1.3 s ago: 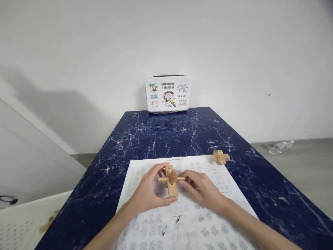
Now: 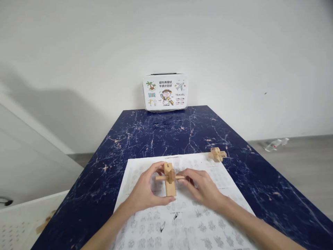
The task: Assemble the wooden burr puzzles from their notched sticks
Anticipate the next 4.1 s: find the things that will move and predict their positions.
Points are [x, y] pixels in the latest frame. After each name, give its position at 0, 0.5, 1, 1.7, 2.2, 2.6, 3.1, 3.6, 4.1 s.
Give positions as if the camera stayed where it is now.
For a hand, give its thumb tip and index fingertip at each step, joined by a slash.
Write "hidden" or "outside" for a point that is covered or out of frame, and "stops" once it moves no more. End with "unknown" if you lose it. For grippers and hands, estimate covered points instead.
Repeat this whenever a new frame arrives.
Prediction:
flat brown wooden piece with oval slot: [170, 181] [168, 182] [171, 184] [173, 186] [173, 186] [172, 188] [173, 182] [168, 176] [150, 160]
flat brown wooden piece with side notch: [171, 176] [175, 179] [174, 183] [177, 184] [178, 182] [170, 177] [172, 174] [168, 174] [176, 169]
flat brown notched wooden piece marked 3: [166, 178] [163, 185] [165, 184] [166, 187] [166, 185] [165, 184] [165, 179] [165, 182] [171, 169]
left hand: [173, 198]/[168, 165] [173, 200]/[165, 169] [177, 207]/[171, 169] [178, 210]/[175, 167] [177, 207]/[175, 167] [177, 204]/[172, 167] [176, 200]/[167, 157] [171, 194]/[164, 159] [154, 167]/[146, 151]
right hand: [181, 179]/[177, 180] [178, 181]/[172, 176] [175, 191]/[172, 182] [178, 188]/[173, 179] [181, 189]/[175, 175] [180, 183]/[177, 182] [181, 181]/[179, 181] [180, 183]/[178, 185] [183, 168]/[183, 172]

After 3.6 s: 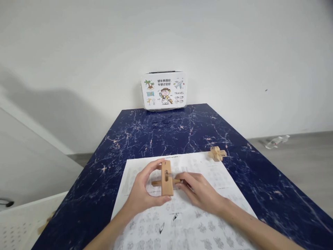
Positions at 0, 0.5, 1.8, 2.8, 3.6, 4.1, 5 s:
flat brown wooden piece with oval slot: [166, 178] [148, 160] [146, 159] [139, 169] [146, 176] [147, 178] hidden
flat brown wooden piece with side notch: [166, 175] [175, 170] [162, 183] [148, 165] [154, 172] [152, 172] [151, 182]
flat brown notched wooden piece marked 3: [164, 183] [170, 170] [167, 181] [172, 167] [167, 174] [164, 177] [159, 176]
left hand: [170, 196]/[162, 160] [153, 168]/[145, 151] [169, 199]/[165, 167] [147, 178]/[142, 159] [156, 185]/[150, 157] [158, 185]/[155, 159] [160, 189]/[161, 165]
right hand: [179, 184]/[177, 185] [182, 168]/[183, 173] [177, 176]/[179, 182] [180, 168]/[180, 170] [172, 188]/[177, 182] [170, 190]/[170, 184] [173, 187]/[165, 185]

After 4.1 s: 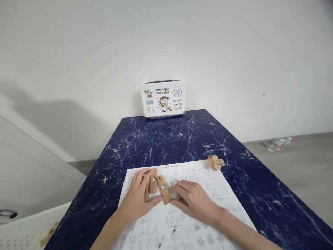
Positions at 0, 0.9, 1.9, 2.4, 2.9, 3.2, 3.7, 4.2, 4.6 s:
flat brown wooden piece with oval slot: [147, 191] hidden [122, 186] stops
flat brown wooden piece with side notch: [153, 184] [151, 195] [123, 174] [129, 178] stops
flat brown notched wooden piece marked 3: [164, 190] [159, 188] [129, 167] [134, 172] stops
pale notched wooden stick: [215, 162] [215, 162] [193, 172] [182, 177] [170, 193] [168, 189] stops
pale notched wooden stick: [213, 162] [213, 162] [191, 174] [181, 180] [169, 198] [165, 192] [167, 196] [164, 193] [167, 197]
pale notched wooden stick marked 3: [219, 163] [219, 163] [191, 171] [179, 175] [166, 193] [161, 194] [162, 194] [159, 191] [162, 190]
left hand: [158, 196]/[155, 170] [161, 201]/[162, 175] [148, 181]/[148, 172] [155, 189]/[157, 180] [169, 206]/[168, 185] [164, 202]/[163, 181] [167, 206]/[166, 183] [165, 203]/[166, 183] [167, 203]/[166, 181]
right hand: [170, 202]/[170, 195] [173, 200]/[165, 197] [206, 165]/[198, 154] [187, 171]/[182, 168] [175, 191]/[169, 187] [174, 191]/[171, 187] [175, 195]/[173, 192] [173, 202]/[173, 192] [174, 198]/[177, 201]

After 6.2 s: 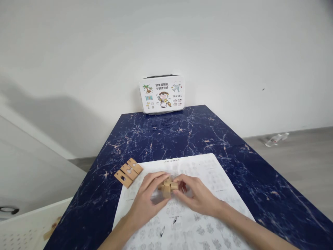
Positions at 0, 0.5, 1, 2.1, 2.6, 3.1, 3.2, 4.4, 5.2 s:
pale notched wooden stick: [171, 185] [168, 184] [171, 189] [169, 189] [171, 187] [173, 170] [173, 173] stops
pale notched wooden stick: [166, 190] [166, 190] [168, 191] [167, 189] [168, 189] [160, 177] [160, 178] [166, 189] [163, 182]
pale notched wooden stick marked 3: [163, 187] [161, 187] [165, 193] [166, 195] [169, 195] [162, 182] [161, 183] [170, 190] [171, 179]
left hand: [169, 195]/[170, 175] [171, 196]/[168, 175] [170, 198]/[170, 179] [172, 203]/[170, 178] [174, 208]/[171, 176] [162, 187]/[158, 168] [163, 187]/[159, 168] [171, 204]/[166, 176] [165, 189]/[161, 176]
right hand: [174, 192]/[173, 188] [175, 195]/[173, 181] [173, 194]/[173, 189] [175, 200]/[173, 192] [178, 192]/[172, 192] [180, 176]/[179, 176] [179, 176]/[179, 177] [175, 194]/[173, 191] [178, 180]/[177, 177]

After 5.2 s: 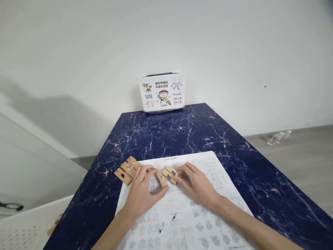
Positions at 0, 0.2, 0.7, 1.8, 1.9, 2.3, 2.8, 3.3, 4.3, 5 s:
pale notched wooden stick: [173, 172] [170, 178] [163, 177] [134, 164] stops
pale notched wooden stick: [162, 179] [159, 183] [153, 183] [127, 171] stops
pale notched wooden stick marked 3: [170, 176] [165, 181] [158, 181] [131, 167] stops
left hand: [164, 186]/[160, 173] [167, 191]/[161, 168] [164, 184]/[159, 170] [157, 182]/[156, 182] [164, 182]/[163, 181] [174, 175]/[173, 169] [120, 154]/[120, 159] [116, 158]/[121, 158] stops
right hand: [177, 177]/[176, 174] [175, 184]/[169, 178] [177, 186]/[166, 177] [177, 185]/[169, 182] [177, 184]/[169, 184] [181, 180]/[174, 178] [179, 178]/[174, 178] [179, 180]/[174, 182] [178, 181]/[173, 184] [178, 181]/[173, 185]

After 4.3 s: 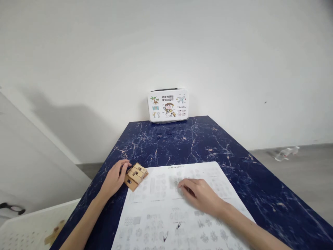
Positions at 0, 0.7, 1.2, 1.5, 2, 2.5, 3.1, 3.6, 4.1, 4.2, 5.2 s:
flat brown wooden piece with oval slot: [131, 183] [131, 183] [131, 183] [131, 183] [132, 185] [135, 187] [142, 196] [141, 199] [141, 199] [141, 199] [148, 217]
flat brown notched wooden piece marked 3: hidden hidden hidden hidden hidden hidden [156, 183] [156, 184] [162, 185] [162, 185] [158, 183]
pale notched wooden stick: [141, 169] [141, 169] [141, 169] [141, 169] [142, 170] [144, 172] [153, 177] [153, 177] [158, 178] [158, 178] [165, 174]
pale notched wooden stick: [135, 176] [135, 176] [135, 176] [135, 176] [135, 177] [135, 178] [142, 182] [144, 185] [148, 190] [148, 190] [157, 207]
pale notched wooden stick marked 3: [138, 173] [138, 173] [138, 173] [138, 173] [138, 173] [140, 175] [147, 180] [148, 181] [153, 186] [153, 186] [163, 201]
left hand: [127, 164]/[129, 163] [127, 164]/[129, 163] [126, 164]/[129, 164] [126, 164]/[130, 166] [129, 166]/[134, 165] [132, 166]/[138, 167] [138, 170]/[141, 170] [141, 171]/[143, 175] [140, 170]/[141, 169] [140, 171]/[142, 170] [157, 182]/[160, 180]
right hand: [184, 188]/[179, 191] [184, 188]/[179, 191] [183, 188]/[179, 192] [183, 188]/[179, 192] [183, 189]/[179, 192] [184, 188]/[179, 192] [184, 187]/[179, 191] [184, 188]/[179, 191] [184, 189]/[179, 191] [184, 189]/[179, 191] [176, 219]/[161, 194]

